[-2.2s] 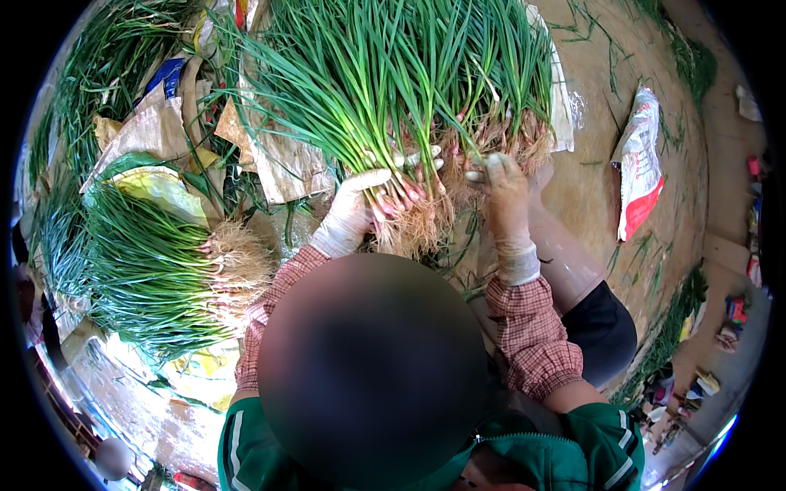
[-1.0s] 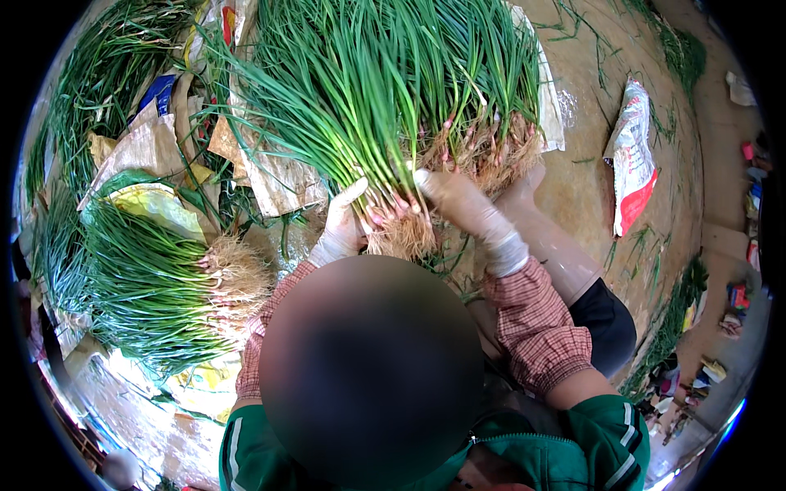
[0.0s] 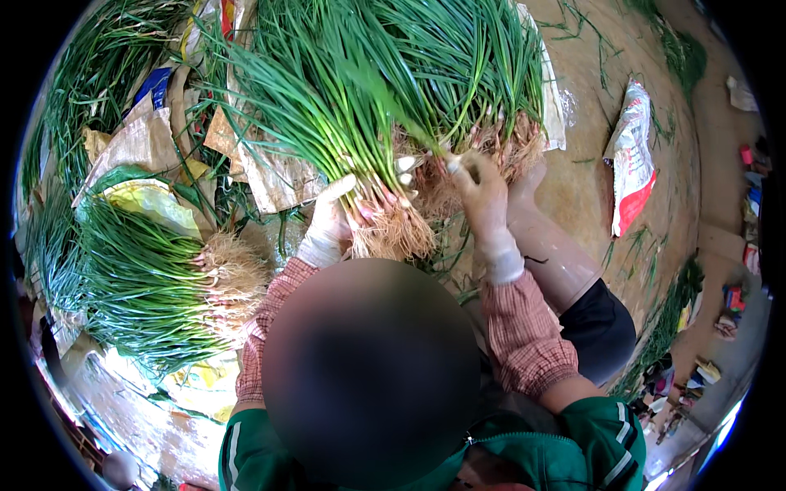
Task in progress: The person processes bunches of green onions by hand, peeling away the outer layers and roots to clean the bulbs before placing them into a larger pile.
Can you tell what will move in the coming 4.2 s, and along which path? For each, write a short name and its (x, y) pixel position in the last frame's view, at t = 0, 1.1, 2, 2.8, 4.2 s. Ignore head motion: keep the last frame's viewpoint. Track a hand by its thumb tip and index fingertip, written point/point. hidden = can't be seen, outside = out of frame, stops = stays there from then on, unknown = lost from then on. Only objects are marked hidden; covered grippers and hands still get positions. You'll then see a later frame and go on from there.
bunch of green onions: (349, 135) (332, 141) (337, 136) (336, 132) (357, 135)
left hand: (358, 170)/(394, 156) (345, 180)/(386, 156) (345, 181)/(384, 167) (336, 188)/(378, 161) (354, 184)/(399, 170)
right hand: (451, 167)/(458, 168) (441, 160)/(446, 155) (395, 165)/(398, 153) (512, 138)/(518, 141) (420, 130)/(404, 133)

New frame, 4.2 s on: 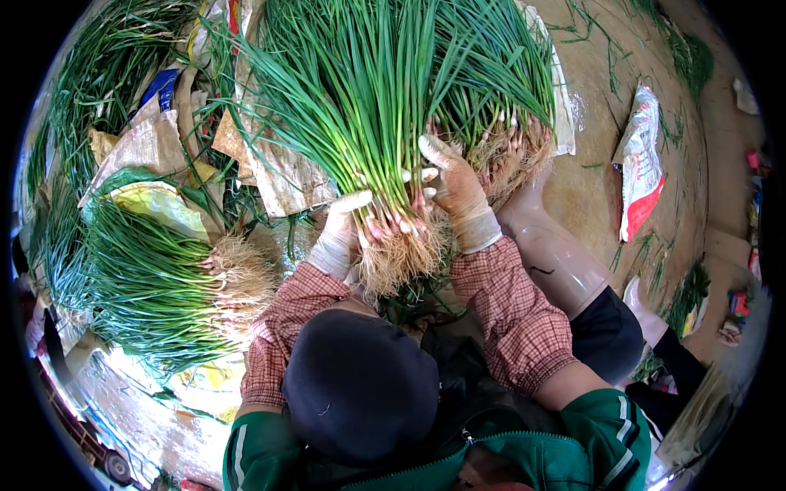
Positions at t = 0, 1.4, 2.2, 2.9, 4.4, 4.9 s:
bunch of green onions: (366, 141) (322, 156) (360, 151) (143, 2) (47, 179) (48, 235)
left hand: (364, 192)/(408, 177) (306, 196)/(352, 176) (381, 148)/(400, 140) unknown
right hand: (430, 137)/(413, 139) (406, 208)/(409, 208) (386, 244)/(488, 127) (501, 219)/(534, 59) (177, 372)/(191, 388) (221, 175)/(219, 127)

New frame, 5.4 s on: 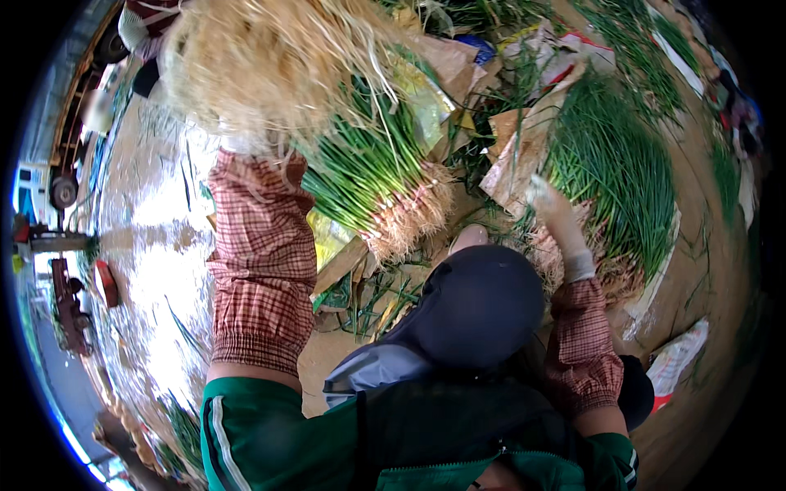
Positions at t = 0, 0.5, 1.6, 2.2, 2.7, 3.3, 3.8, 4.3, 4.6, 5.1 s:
bunch of green onions: (301, 74) (335, 169) (343, 168) (352, 159) (352, 159) (352, 159) hidden hidden hidden hidden
left hand: (284, 84)/(300, 77) (365, 199)/(377, 195) (358, 197)/(340, 209) (316, 209)/(313, 196) (417, 146)/(420, 132) (392, 132)/(397, 123) (575, 227)/(585, 225) (607, 263)/(611, 265) (606, 256)/(610, 257) (622, 239)/(620, 250)
right hand: (530, 193)/(535, 174) (351, 169)/(373, 143) (391, 181)/(376, 158) (462, 177)/(460, 167) (429, 199)/(456, 167) (573, 286)/(577, 283) (624, 306)/(625, 304) (645, 288)/(648, 283) (635, 283)/(634, 286) (638, 275)/(632, 268)

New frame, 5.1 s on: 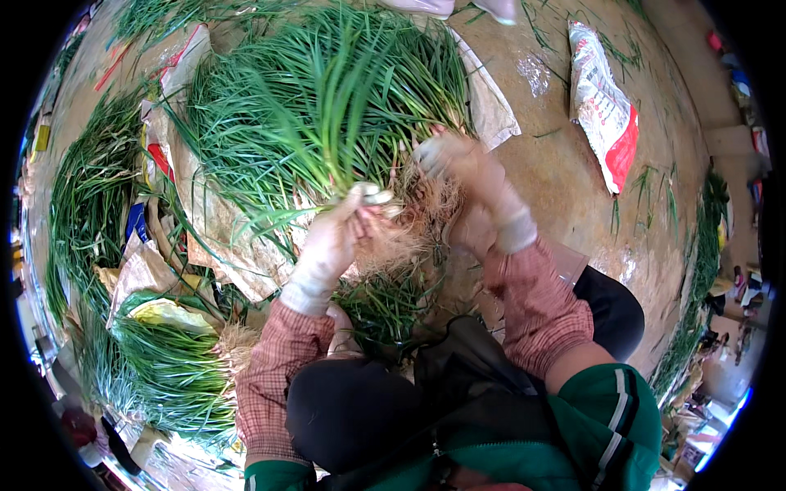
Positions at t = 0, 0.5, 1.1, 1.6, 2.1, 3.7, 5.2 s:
bunch of green onions: (341, 166) (314, 162) (281, 164) (289, 164) (293, 164) (309, 196) (321, 204)
left hand: (356, 186)/(376, 187) (349, 200)/(349, 205) (308, 192)/(317, 190) (310, 189)/(321, 184) (332, 163)/(350, 148) (353, 214)/(365, 211) (355, 227)/(363, 229)
right hand: (435, 160)/(423, 161) (462, 121)/(468, 123) (464, 96)/(481, 97) (452, 93)/(458, 91) (430, 117)/(416, 113) (455, 146)/(462, 135) (361, 241)/(366, 216)

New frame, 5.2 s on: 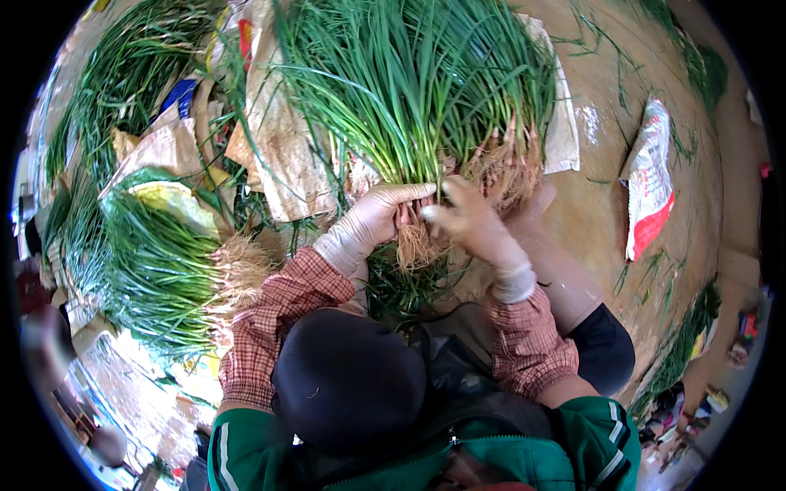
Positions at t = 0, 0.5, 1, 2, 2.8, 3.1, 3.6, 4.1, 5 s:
bunch of green onions: (403, 147) (381, 147) (387, 122) (309, 135) (328, 129) (342, 127) (343, 133) (345, 137) (353, 134)
left hand: (429, 182)/(433, 188) (411, 197)/(414, 187) (416, 204)/(407, 207) (347, 153)/(364, 152) (352, 176)/(363, 154) (367, 177)/(377, 155) (372, 182)/(383, 179) (376, 183)/(386, 180) (379, 185)/(391, 180)
right hand: (432, 198)/(437, 178) (411, 170)/(426, 151) (421, 162)/(427, 151) (355, 228)/(350, 203) (518, 156)/(515, 151) (517, 111)/(525, 118) (550, 119)/(546, 115) (524, 149)/(528, 144) (524, 120)/(527, 119)

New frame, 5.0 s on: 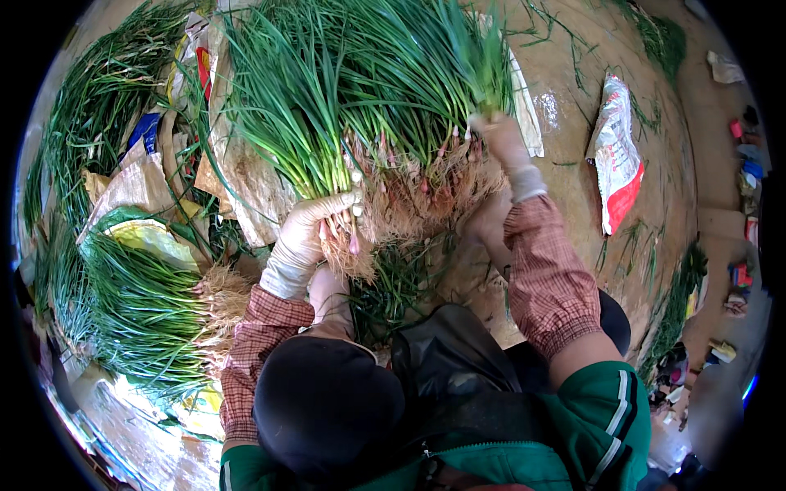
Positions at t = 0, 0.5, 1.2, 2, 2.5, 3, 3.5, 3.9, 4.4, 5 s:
bunch of green onions: (313, 150) (311, 154) (310, 158) (319, 162) (310, 154) (330, 157) (315, 161) (318, 161) (314, 168) (314, 158)
left hand: (345, 197)/(356, 190) (346, 200)/(358, 193) (349, 208)/(361, 199) (334, 212)/(361, 200) (341, 212)/(367, 184) (358, 203)/(376, 185) (342, 208)/(364, 186) (345, 213)/(366, 185) (346, 207)/(368, 175) (336, 194)/(347, 191)
right hand: (480, 113)/(483, 112) (465, 139)/(472, 140) (492, 128)/(496, 128) (376, 208)/(370, 203) (505, 136)/(503, 132) (499, 159)/(497, 158) (481, 143)/(484, 141) (458, 115)/(460, 120) (466, 122)/(463, 120) (354, 232)/(347, 194)

